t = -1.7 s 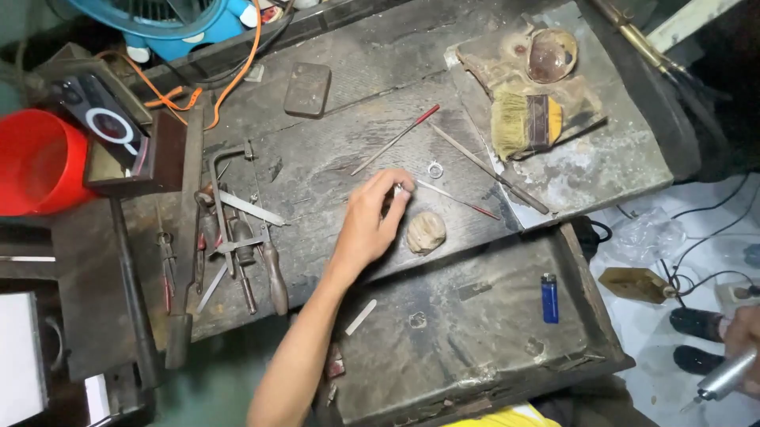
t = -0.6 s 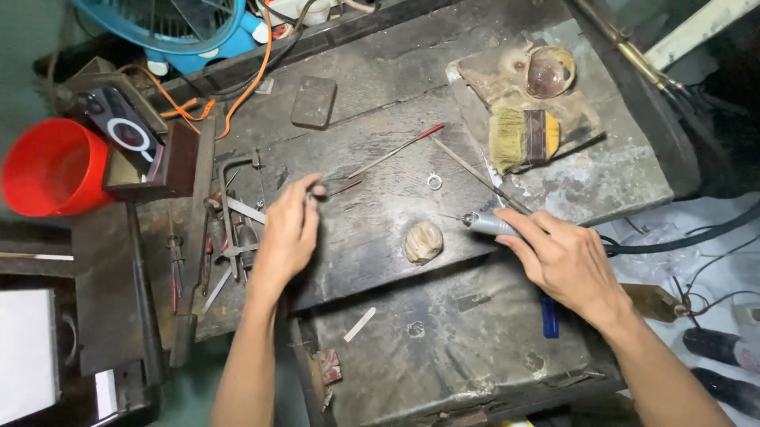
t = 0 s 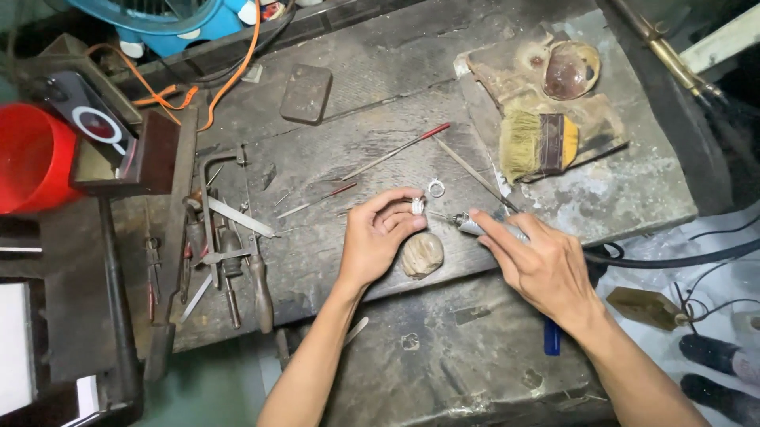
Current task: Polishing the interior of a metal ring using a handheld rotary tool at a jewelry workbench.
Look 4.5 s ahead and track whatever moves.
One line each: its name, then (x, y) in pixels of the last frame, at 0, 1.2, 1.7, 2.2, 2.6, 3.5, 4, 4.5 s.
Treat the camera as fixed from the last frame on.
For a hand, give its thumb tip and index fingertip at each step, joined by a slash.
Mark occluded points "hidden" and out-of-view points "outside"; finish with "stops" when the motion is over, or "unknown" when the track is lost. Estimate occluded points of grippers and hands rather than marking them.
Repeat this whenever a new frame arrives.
silver rotary tool handpiece: (489, 228) (471, 231) stops
left hand: (425, 219)/(418, 190) (431, 224)/(432, 198) stops
right hand: (486, 238)/(474, 219) (471, 239)/(462, 224) stops

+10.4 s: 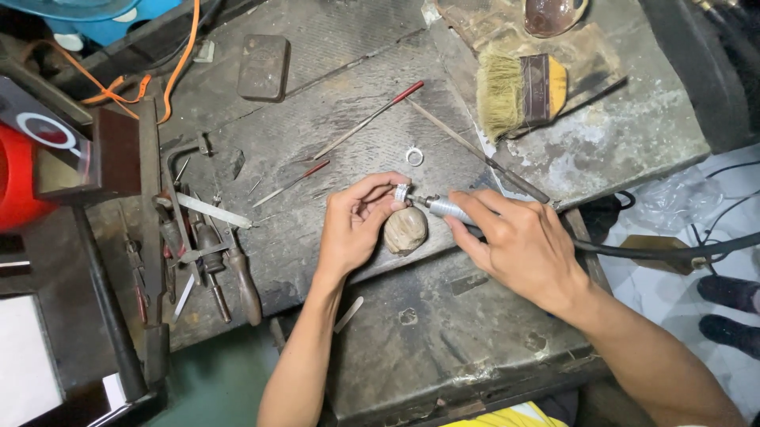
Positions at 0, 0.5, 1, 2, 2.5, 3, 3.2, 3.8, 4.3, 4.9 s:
wide silver ring: (401, 192) (400, 193) (390, 176) (404, 192) stops
left hand: (402, 200)/(403, 176) (401, 200)/(404, 179) (383, 183)/(388, 161) (405, 200)/(404, 175) stops

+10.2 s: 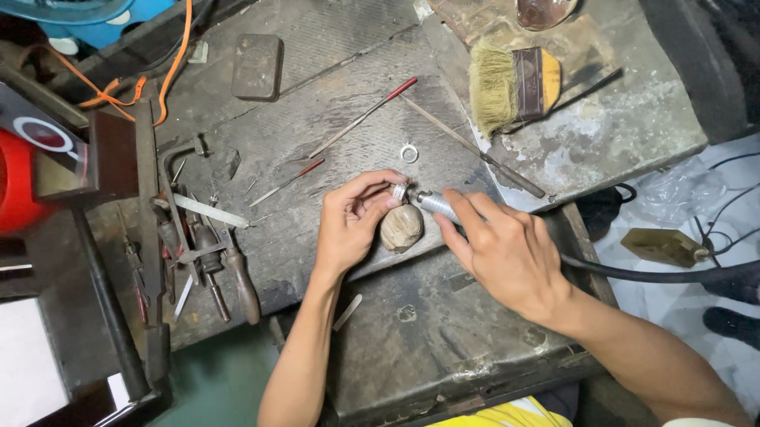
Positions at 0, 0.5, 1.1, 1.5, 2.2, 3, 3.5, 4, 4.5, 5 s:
silver rotary tool handpiece: (443, 208) (445, 213) (447, 209) (446, 210) (447, 207) (469, 209) (445, 208) (445, 206) (448, 209) (454, 211)
right hand: (440, 220)/(443, 201) (443, 222)/(444, 204) (444, 217)/(444, 202) (441, 220)/(441, 202) (444, 217)/(443, 199) (465, 217)/(464, 199) (445, 217)/(445, 203) (442, 217)/(444, 200) (444, 218)/(446, 202) (452, 219)/(449, 203)

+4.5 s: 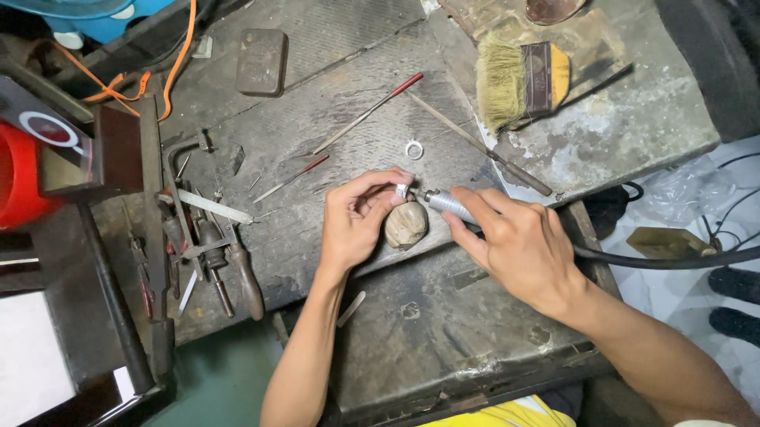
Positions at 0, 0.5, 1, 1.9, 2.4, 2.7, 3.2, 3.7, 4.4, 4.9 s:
wide silver ring: (401, 191) (400, 187) (393, 174) (403, 187) stops
silver rotary tool handpiece: (454, 206) (460, 208) (468, 200) stops
left hand: (403, 194)/(406, 178) (402, 193)/(403, 173) (394, 184)/(389, 154) (405, 195)/(403, 173) stops

